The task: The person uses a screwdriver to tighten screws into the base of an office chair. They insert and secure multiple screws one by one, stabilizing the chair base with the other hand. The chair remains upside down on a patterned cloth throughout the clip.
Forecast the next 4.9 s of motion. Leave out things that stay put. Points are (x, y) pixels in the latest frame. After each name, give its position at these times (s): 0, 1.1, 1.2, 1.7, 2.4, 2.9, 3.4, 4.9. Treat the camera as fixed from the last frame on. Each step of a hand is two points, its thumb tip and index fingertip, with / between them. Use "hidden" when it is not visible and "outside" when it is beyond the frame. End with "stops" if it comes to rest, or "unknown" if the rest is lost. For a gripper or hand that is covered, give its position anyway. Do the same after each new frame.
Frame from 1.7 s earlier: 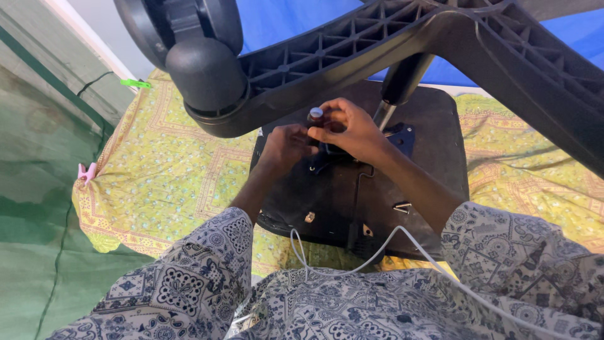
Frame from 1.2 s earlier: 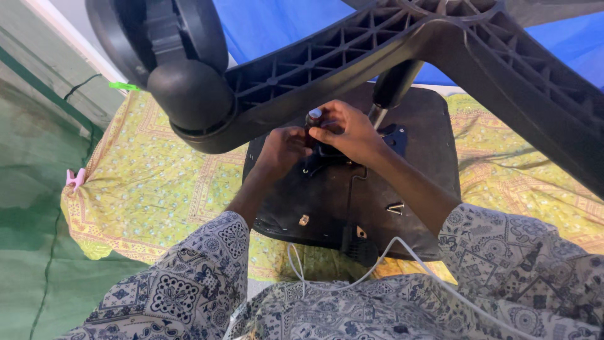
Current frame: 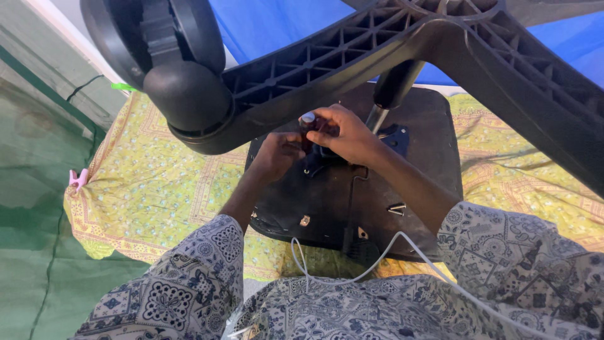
screwdriver with dark red handle and silver cap: (308, 126) (311, 128) (309, 128) (313, 135) (313, 133) (316, 137) (317, 134) (309, 131)
left hand: (303, 155)/(307, 142) (311, 158)/(307, 144) (307, 156)/(309, 143) (315, 162)/(303, 146) (316, 163)/(303, 149) (319, 165)/(303, 154) (318, 162)/(311, 149) (315, 157)/(310, 145)
right hand: (310, 136)/(305, 118) (309, 141)/(308, 123) (312, 140)/(307, 121) (306, 149)/(307, 130) (321, 142)/(319, 122) (317, 149)/(324, 132) (316, 149)/(323, 126) (311, 145)/(311, 125)

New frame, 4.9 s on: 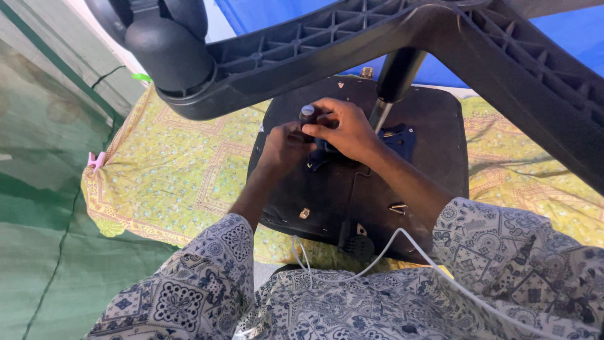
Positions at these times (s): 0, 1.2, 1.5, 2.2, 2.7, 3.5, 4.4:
left hand: (314, 146)/(310, 134) (315, 148)/(298, 137) (309, 146)/(308, 133) (309, 143)/(303, 134) (316, 145)/(302, 135) (313, 144)/(303, 135) (315, 145)/(308, 134)
right hand: (308, 131)/(309, 112) (293, 130)/(299, 114) (304, 124)/(309, 103) (305, 121)/(310, 102) (300, 125)/(309, 106) (301, 124)/(312, 109) (305, 125)/(310, 108)

